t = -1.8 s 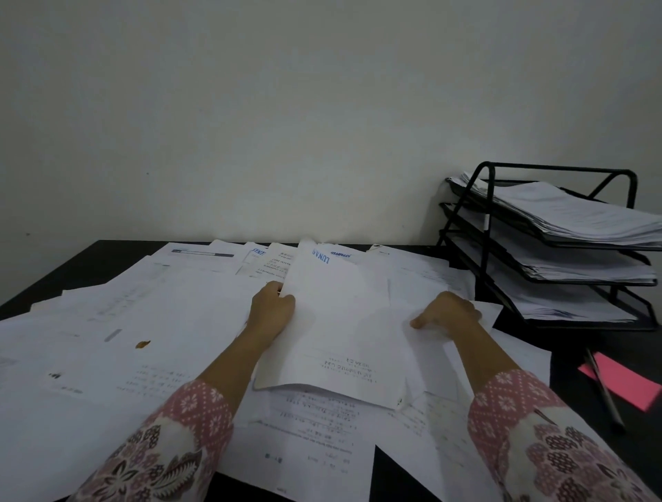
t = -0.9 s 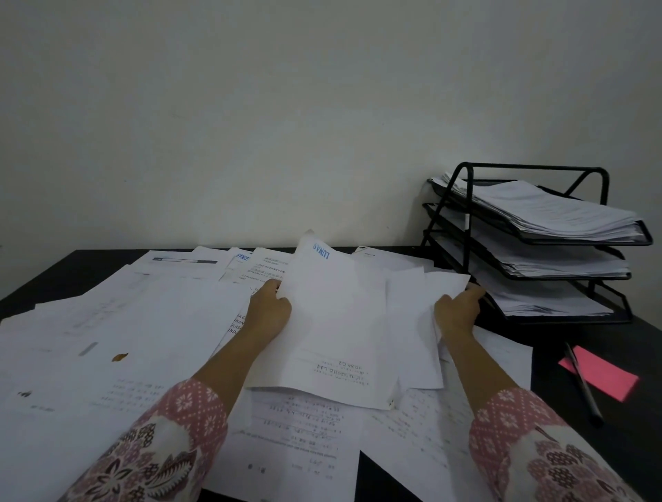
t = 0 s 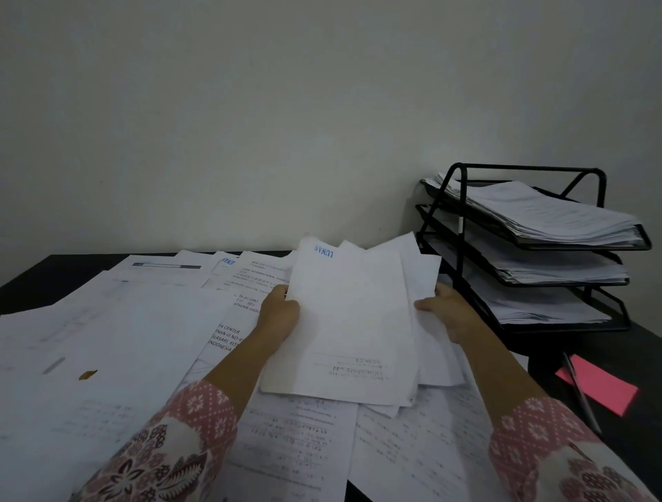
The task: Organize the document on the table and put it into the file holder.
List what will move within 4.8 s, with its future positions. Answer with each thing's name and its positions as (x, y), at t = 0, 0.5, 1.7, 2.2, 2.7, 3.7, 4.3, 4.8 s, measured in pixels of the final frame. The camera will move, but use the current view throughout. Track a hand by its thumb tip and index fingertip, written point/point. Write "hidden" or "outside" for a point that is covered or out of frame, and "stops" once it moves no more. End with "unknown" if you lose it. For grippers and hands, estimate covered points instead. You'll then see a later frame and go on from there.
paper stack with blue LUNAS stamp: (350, 323) (385, 312) (401, 171) (371, 172) (331, 250) (343, 240) (299, 256) (298, 286)
left hand: (290, 303)/(296, 288) (307, 300)/(302, 290) (303, 178)/(306, 180) (268, 169)/(274, 176) (250, 242)/(257, 242) (289, 254)/(284, 243) (236, 252)/(238, 249) (136, 335)/(84, 317)
right hand: (413, 302)/(416, 289) (419, 297)/(421, 276) (465, 174)/(472, 157) (431, 168)/(436, 154) (384, 242)/(383, 224) (384, 253)/(390, 237) (346, 263)/(345, 252) (341, 301)/(339, 303)

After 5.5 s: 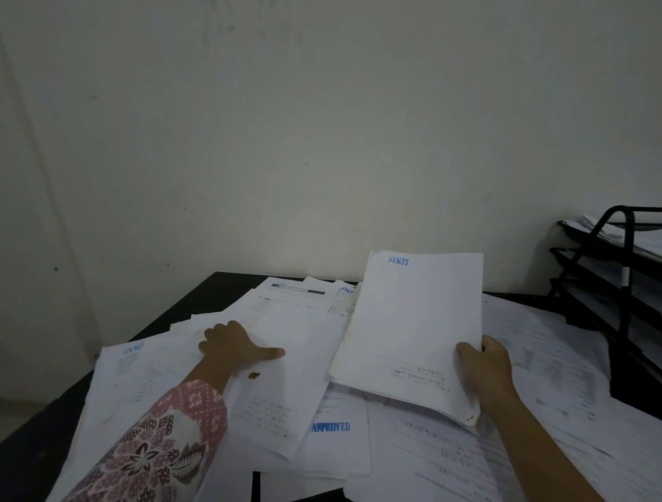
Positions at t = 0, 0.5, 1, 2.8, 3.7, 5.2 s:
paper stack with blue LUNAS stamp: (416, 329) (395, 335) (380, 366) outside outside outside
left hand: (284, 348)/(234, 329) (309, 335)/(287, 333) (337, 345)/(326, 324) (603, 394)/(590, 367) outside (597, 417)/(585, 391)
right hand: (463, 347)/(463, 350) (446, 347)/(444, 348) (432, 361)/(431, 356) outside outside outside

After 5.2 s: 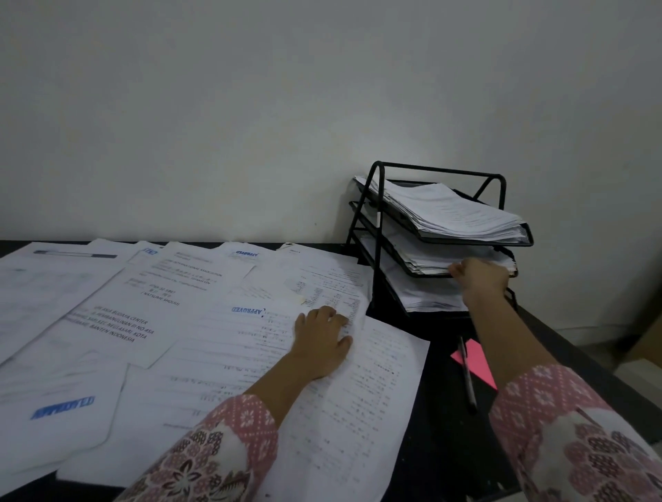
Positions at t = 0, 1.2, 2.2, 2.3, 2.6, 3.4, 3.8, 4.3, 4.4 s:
paper stack with printed tables: hidden hidden (184, 303) (182, 307) (178, 309) (195, 317) (197, 318) (177, 295) (167, 298)
left hand: (348, 331)/(347, 313) (36, 316)/(26, 321) (136, 280)/(144, 282) (112, 283)/(117, 274) (142, 287)/(122, 281) (165, 300)/(134, 292) (141, 287)/(136, 285) (109, 282)/(108, 262) (103, 277)/(102, 264)
right hand: (461, 265)/(468, 259) (187, 321)/(205, 309) (226, 298)/(224, 298) (229, 298)/(225, 299) (210, 300)/(230, 293) (220, 311)/(259, 291) (251, 299)/(243, 297) (216, 277)/(231, 289) (206, 290)/(214, 293)

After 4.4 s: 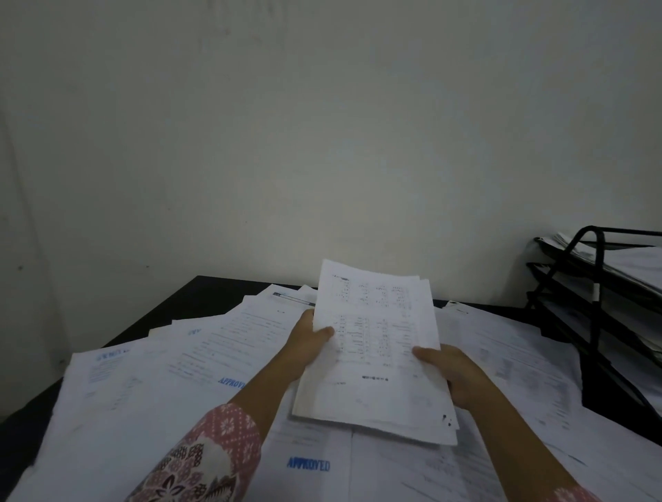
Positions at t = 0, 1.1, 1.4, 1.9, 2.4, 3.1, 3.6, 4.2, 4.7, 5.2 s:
paper stack with printed tables: (374, 350) (385, 331) (382, 333) (385, 333) (356, 336) (356, 343) (331, 386) (332, 387) (370, 390) (426, 396)
left hand: (330, 324)/(324, 312) (256, 334)/(216, 317) (281, 338)/(245, 319) (268, 320)/(260, 318) (163, 374)/(143, 358) (227, 355)/(219, 348) (280, 343)/(251, 331) (289, 350)/(280, 324) (326, 361)/(320, 337) (369, 360)/(378, 335)
right hand: (411, 348)/(410, 351) (427, 347)/(421, 339) (425, 346)/(423, 339) (425, 344)/(426, 337) (397, 348)/(396, 340) (400, 361)/(396, 349) (368, 377)/(375, 362) (429, 379)/(462, 378) (471, 420)/(517, 405) (511, 356)/(502, 348)

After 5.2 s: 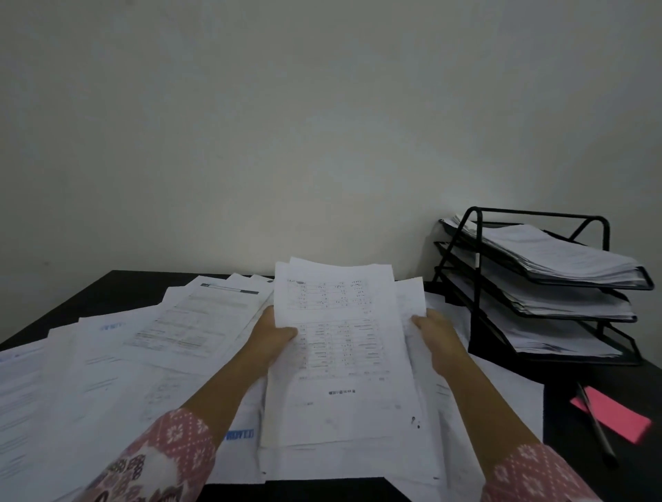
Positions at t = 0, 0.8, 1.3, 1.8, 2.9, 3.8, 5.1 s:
paper stack with printed tables: (343, 357) (384, 273) (388, 290) (456, 259) (522, 255) (527, 255) (528, 241)
left hand: (293, 331)/(300, 308) (350, 236)/(333, 228) (355, 260)/(351, 256) (429, 266)/(412, 256) (523, 274)/(525, 260) (540, 260)/(523, 270) (360, 327)/(361, 312)
right hand: (413, 315)/(407, 309) (442, 239)/(459, 218) (452, 270)/(459, 260) (542, 253)/(537, 252) (649, 270)/(643, 271) (614, 259)/(624, 256) (425, 301)/(433, 296)

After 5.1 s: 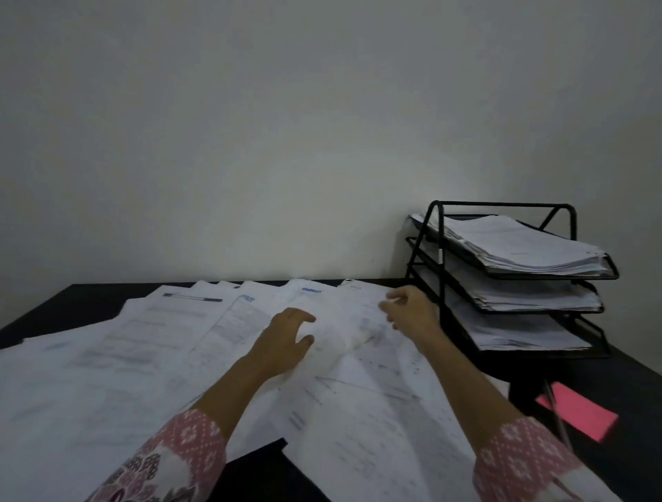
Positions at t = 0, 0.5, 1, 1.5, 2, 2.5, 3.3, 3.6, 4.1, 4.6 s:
printed forms with dark header stripe: (150, 336) (150, 336) (196, 338) (225, 349) (231, 357) (234, 359) (225, 352) (232, 357) (235, 364) (252, 368)
left hand: (312, 335)/(314, 319) (224, 356)/(192, 332) (238, 360)/(222, 343) (158, 341)/(122, 331) (166, 348)/(131, 334) (142, 342)/(131, 334) (141, 340)/(135, 358) (146, 359)/(132, 356) (158, 343)/(151, 340) (178, 362)/(173, 346)
right hand: (377, 305)/(385, 300) (276, 349)/(300, 336) (279, 345)/(297, 336) (264, 341)/(290, 336) (238, 335)/(278, 321) (230, 354)/(266, 328) (249, 340)/(283, 328) (225, 370)/(258, 362) (251, 370)/(258, 373) (271, 372)/(292, 350)

